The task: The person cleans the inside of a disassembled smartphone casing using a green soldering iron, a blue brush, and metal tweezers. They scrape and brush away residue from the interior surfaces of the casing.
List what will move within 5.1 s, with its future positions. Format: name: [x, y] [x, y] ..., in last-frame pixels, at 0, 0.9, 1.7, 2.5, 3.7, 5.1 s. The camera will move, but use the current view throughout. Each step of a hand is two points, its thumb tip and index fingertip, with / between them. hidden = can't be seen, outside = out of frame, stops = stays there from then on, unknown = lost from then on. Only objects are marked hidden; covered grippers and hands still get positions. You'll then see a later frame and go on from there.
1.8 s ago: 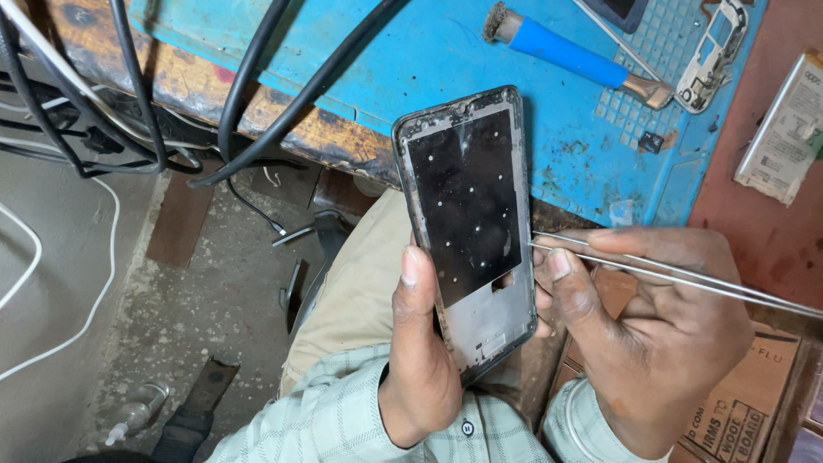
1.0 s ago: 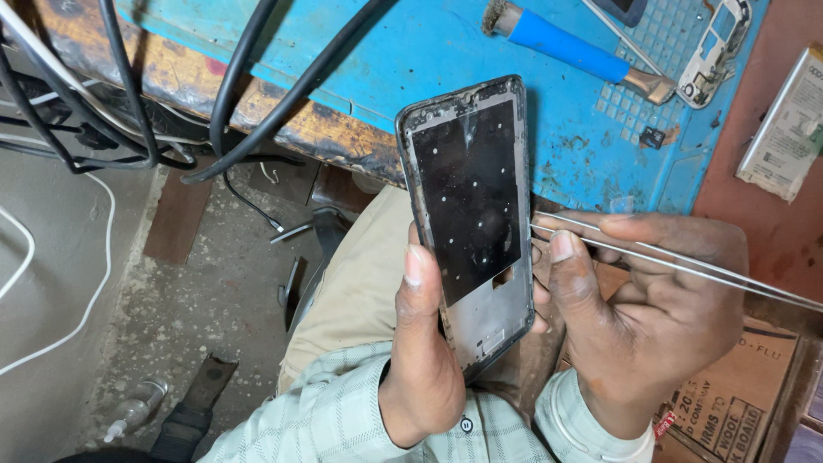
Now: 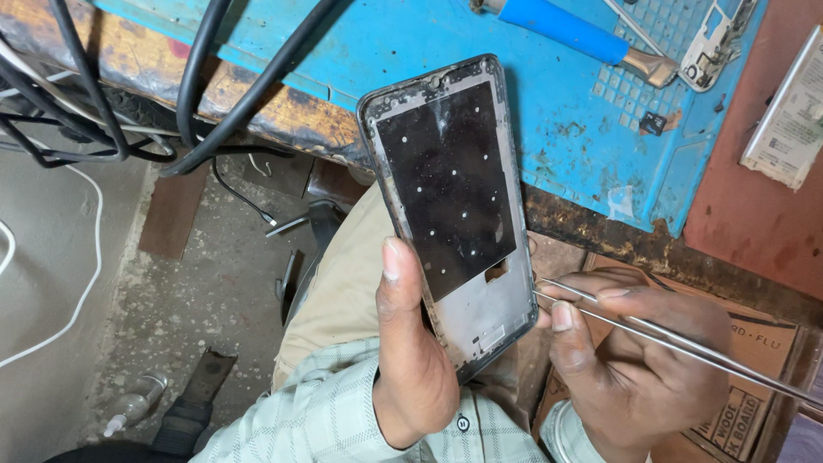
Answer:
smartphone casing with black and silver interior: [450, 213] [460, 197] [481, 152] [474, 155] [489, 163] [463, 155]
metal tweezers: [682, 345] [755, 235] outside outside stops
blue-handled brush: [572, 35] [572, 35] [572, 35] [574, 27] [781, 241] [722, 156]
left hand: [376, 252]/[500, 238] [552, 325]/[514, 237] [553, 210]/[574, 187] [536, 230]/[560, 184] [547, 231]/[575, 197] [535, 217]/[557, 190]
right hand: [566, 302]/[620, 281] [626, 185]/[708, 189] outside [639, 69]/outside [660, 215]/[695, 180] [580, 176]/[621, 128]

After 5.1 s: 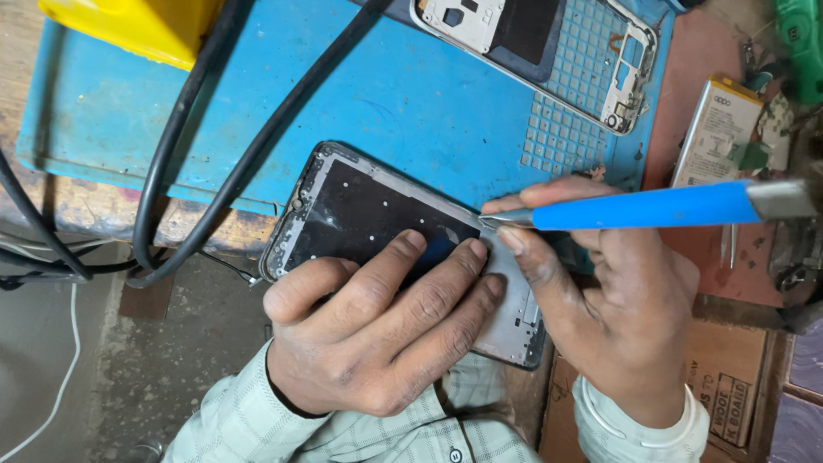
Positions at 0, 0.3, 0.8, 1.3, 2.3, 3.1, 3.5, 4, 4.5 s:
smartphone casing with black and silver interior: [409, 253] [414, 258] [417, 260] [409, 256] [405, 264] [418, 266] [431, 266] [429, 269] [423, 268]
blue-handled brush: [649, 208] [671, 221] [659, 234] [648, 207] [428, 60] [666, 198] [712, 264] [708, 280] [776, 302]
left hand: [478, 307]/[497, 277] [484, 310]/[497, 281] [480, 312]/[497, 281] [475, 310]/[488, 281] [460, 313]/[473, 294] [487, 314]/[503, 285] [496, 327]/[516, 286] [495, 324]/[514, 292] [487, 321]/[503, 286]
right hand: [524, 244]/[552, 205] [534, 226]/[567, 184] [535, 241]/[566, 212] [531, 234]/[557, 192] [364, 165]/[378, 117] [552, 256]/[576, 208] [577, 272]/[602, 231] [579, 277]/[598, 246] [637, 286]/[678, 258]

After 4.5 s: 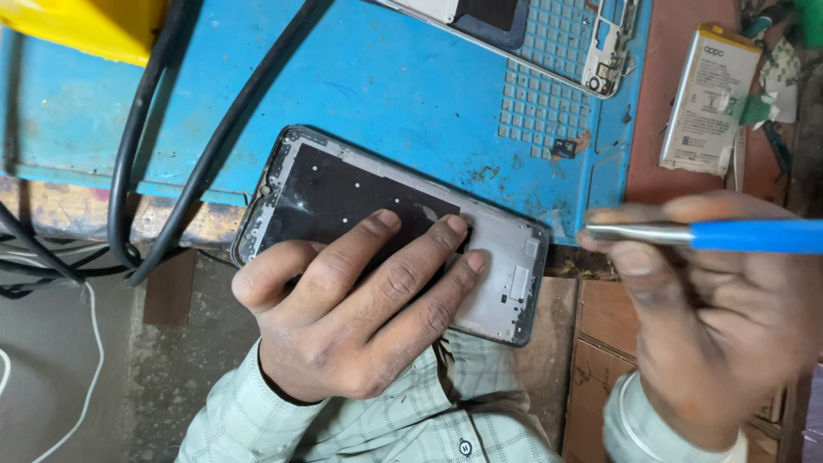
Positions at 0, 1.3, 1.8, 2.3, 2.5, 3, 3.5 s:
smartphone casing with black and silver interior: [392, 235] [430, 254] [434, 234] [428, 235] [419, 237] [424, 230] [424, 229]
blue-handled brush: [752, 235] [744, 313] [589, 229] [372, 48] [391, 130] [693, 98] outside
left hand: [459, 283]/[475, 247] [481, 333]/[440, 330] [464, 318]/[464, 268] [454, 311]/[453, 266] [444, 303]/[452, 266] [446, 308]/[451, 259] [461, 311]/[448, 265]
right hand: [614, 237]/[655, 204] [594, 329]/[637, 295] [635, 281]/[655, 234] [328, 134]/[340, 52] [283, 176]/[278, 138] [573, 194]/[578, 166] [375, 109]/[409, 44]

